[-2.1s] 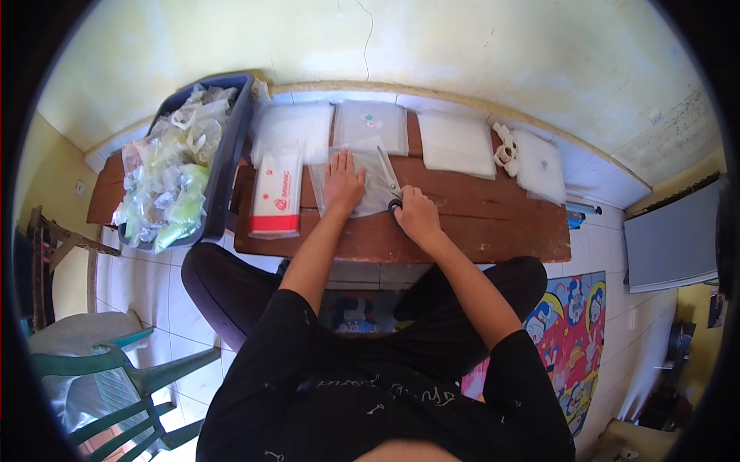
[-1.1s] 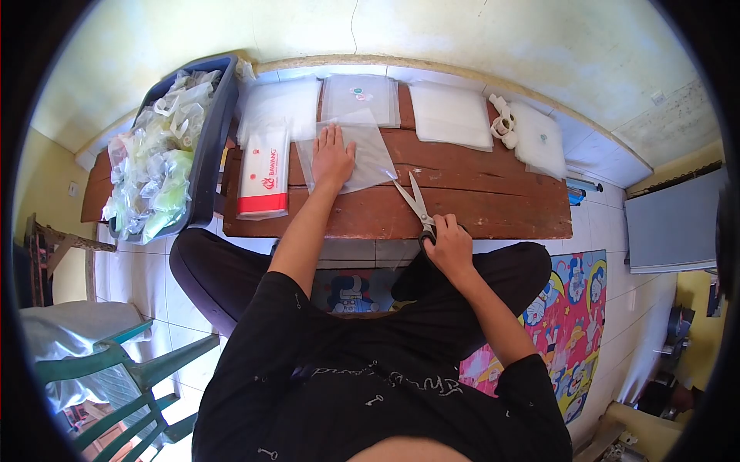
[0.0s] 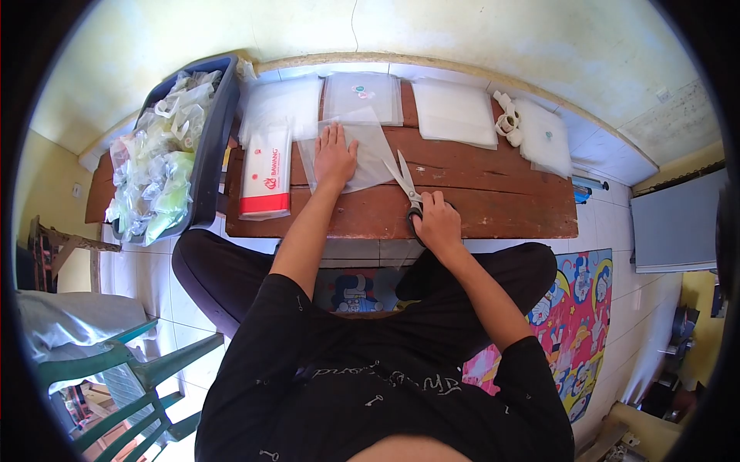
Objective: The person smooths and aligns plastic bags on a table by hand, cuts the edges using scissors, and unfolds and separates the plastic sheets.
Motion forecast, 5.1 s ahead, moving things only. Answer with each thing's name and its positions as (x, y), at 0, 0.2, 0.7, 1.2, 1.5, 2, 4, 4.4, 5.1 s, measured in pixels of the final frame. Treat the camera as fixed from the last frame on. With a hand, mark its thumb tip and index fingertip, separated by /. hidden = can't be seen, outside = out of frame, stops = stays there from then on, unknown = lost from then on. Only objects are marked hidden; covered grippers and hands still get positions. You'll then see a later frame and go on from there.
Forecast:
black-handled scissors: (414, 196) (417, 196) (418, 195) (415, 192) (416, 193) (413, 185) (413, 186) (407, 175) (404, 169)
right hand: (414, 217)/(425, 199) (417, 216)/(427, 198) (420, 215)/(430, 200) (419, 211)/(427, 195) (418, 212)/(427, 197) (416, 204)/(425, 193) (415, 204)/(426, 194) (409, 192)/(420, 182) (405, 187)/(416, 176)

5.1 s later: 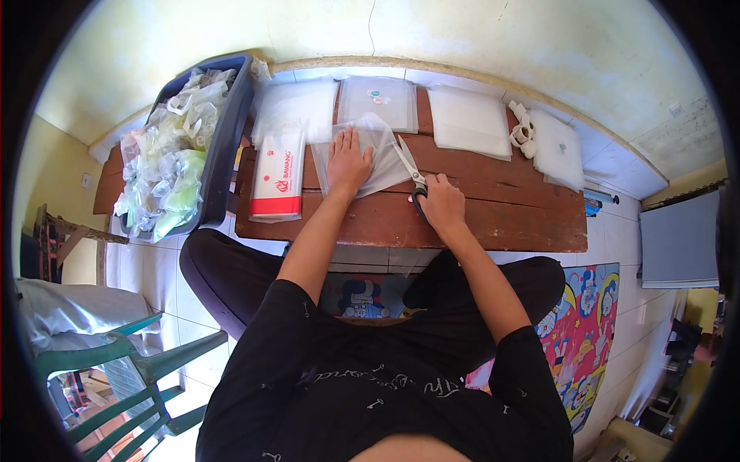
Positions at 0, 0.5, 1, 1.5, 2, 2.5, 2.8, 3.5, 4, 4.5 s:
black-handled scissors: (417, 178) (418, 176) (412, 157) (405, 134) (411, 128) (420, 149) (420, 146) (426, 162) stops
clear plastic sheet: (367, 157) (367, 158) (365, 159) (364, 157) (367, 158) (369, 165) (369, 164) (388, 143) (422, 150) (440, 121)
right hand: (418, 196)/(430, 185) (421, 192)/(432, 184) (418, 171)/(427, 163) (408, 149)/(419, 142) (407, 141)/(422, 136) (423, 159)/(431, 156) (421, 157)/(431, 151) (413, 133)/(409, 131) (456, 114)/(444, 128) (476, 107)/(465, 112)

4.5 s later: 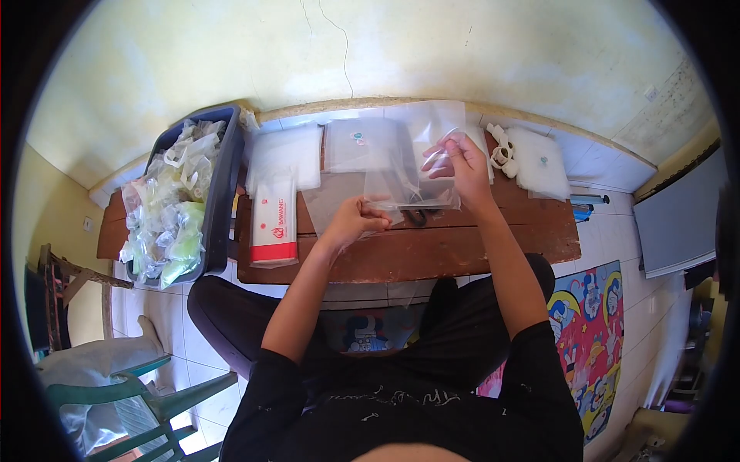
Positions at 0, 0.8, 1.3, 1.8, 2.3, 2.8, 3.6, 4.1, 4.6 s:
clear plastic sheet: (416, 159) (407, 149) (329, 162) (284, 153) (287, 154) (285, 160) stops
red and white pack of plastic bags: (274, 221) (274, 221) (274, 221) (274, 221) (274, 221) (274, 221) (274, 248) (280, 255) (275, 243)
left hand: (387, 222)/(386, 193) (376, 198)/(377, 196) (295, 169)/(300, 167) (257, 166)/(249, 155) (262, 165)/(254, 152) (258, 192)/(242, 187) (264, 253)/(252, 258) (283, 228)/(268, 226) (363, 227)/(357, 198)
right hand: (447, 141)/(438, 148) (458, 137)/(446, 139) (356, 147)/(352, 144) (312, 153)/(317, 142) (311, 154)/(316, 143) (294, 212)/(301, 206) (291, 262)/(288, 255) (314, 257)/(312, 246) (378, 216)/(375, 197)

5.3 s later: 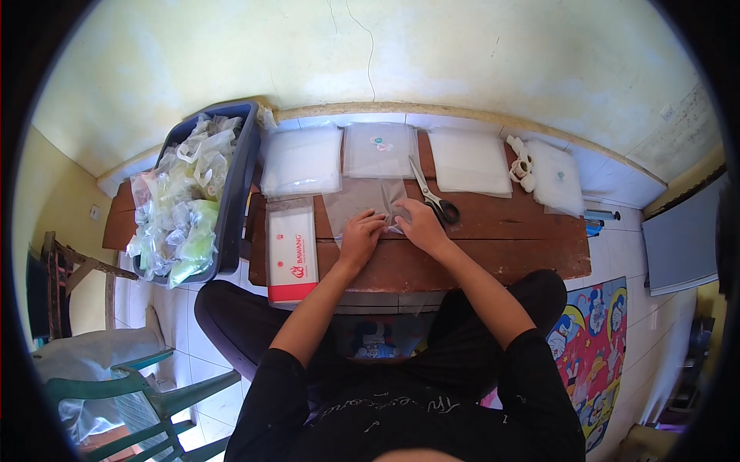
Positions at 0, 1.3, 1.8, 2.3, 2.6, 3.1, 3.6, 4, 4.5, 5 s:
clear plastic sheet: (368, 208) (398, 224) (396, 216) (400, 208) (429, 194) (451, 204) (450, 192) (450, 187) (436, 192) (463, 156)
left hand: (385, 228)/(384, 224) (360, 210)/(364, 215) (356, 205)/(359, 207) (355, 199)/(354, 194) (386, 182)/(382, 171) (411, 192)/(407, 186) (409, 177)/(408, 177) (403, 169)/(404, 172) (393, 164)/(395, 167) (423, 145)/(419, 136)
right hand: (400, 219)/(399, 205) (433, 190)/(431, 193) (438, 184)/(437, 186) (441, 182)/(439, 180) (478, 171)/(476, 169) (483, 176)/(485, 178) (482, 167)/(481, 168) (489, 161)/(487, 161) (468, 195)/(466, 183) (499, 161)/(496, 144)

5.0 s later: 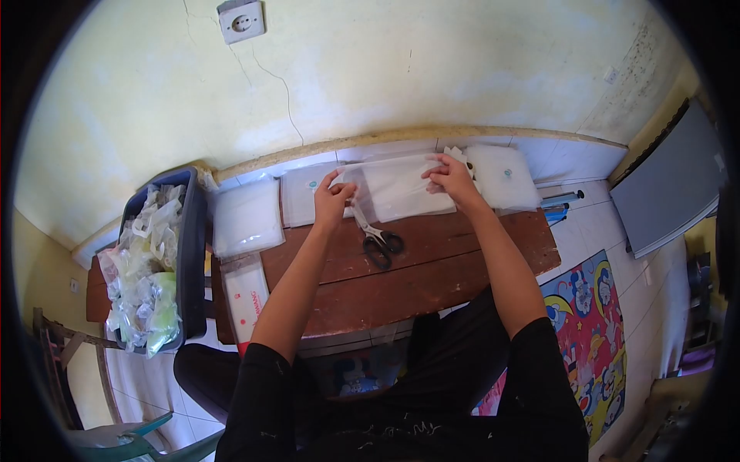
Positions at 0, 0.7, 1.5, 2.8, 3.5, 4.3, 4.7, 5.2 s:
clear plastic sheet: (391, 185) (409, 166) (412, 181) (393, 195) stops
red and white pack of plastic bags: (246, 299) (246, 299) (246, 299) (253, 307) (289, 276) (319, 281) stops
left hand: (350, 183)/(345, 174) (360, 152)/(364, 155) (384, 184)/(372, 172) (247, 308)/(226, 301) (273, 270)/(273, 261) (310, 262)/(310, 258) stops
right hand: (430, 180)/(425, 163) (450, 154)/(442, 156) (444, 185)/(447, 175) (260, 299)/(261, 276) (306, 249)/(306, 213) (346, 244)/(343, 246) (344, 253)/(345, 254) (343, 242)/(344, 248)

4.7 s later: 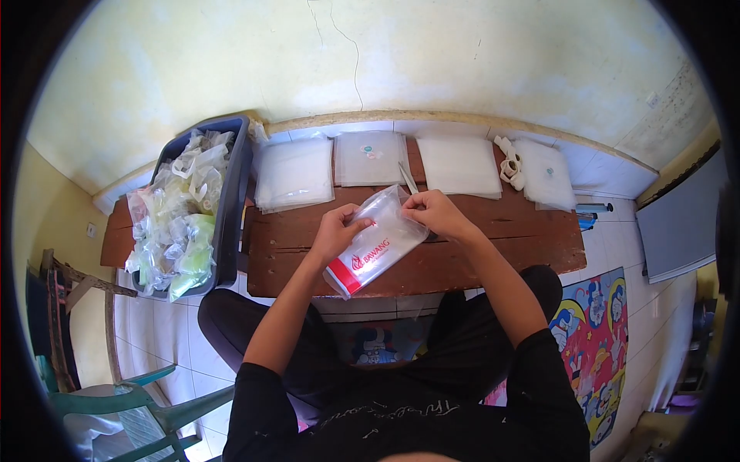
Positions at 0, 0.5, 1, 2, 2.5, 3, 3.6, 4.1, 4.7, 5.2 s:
red and white pack of plastic bags: (373, 243) (375, 243) (374, 244) (373, 247) (369, 252) (369, 255) (364, 248) (328, 244) (309, 242) (287, 240)
translucent plastic bag: hidden hidden hidden (406, 204) (408, 195) (413, 190) (444, 159) (450, 152) (384, 199) (352, 207)
left hand: (370, 222)/(368, 220) (369, 223)/(368, 219) (367, 223)/(369, 221) (367, 223)/(368, 224) (367, 223)/(367, 223) (369, 228)/(369, 225) (353, 220)/(355, 217) (318, 212)/(320, 207) (301, 214)/(300, 210) (275, 211)/(271, 205)
right hand: (402, 215)/(402, 217) (404, 203)/(403, 210) (404, 209)/(405, 205) (412, 197)/(406, 184) (427, 175)/(416, 173) (436, 166)/(426, 168) (495, 151)/(488, 141) (507, 151)/(499, 138) (442, 169)/(434, 160) (403, 171)/(397, 163)

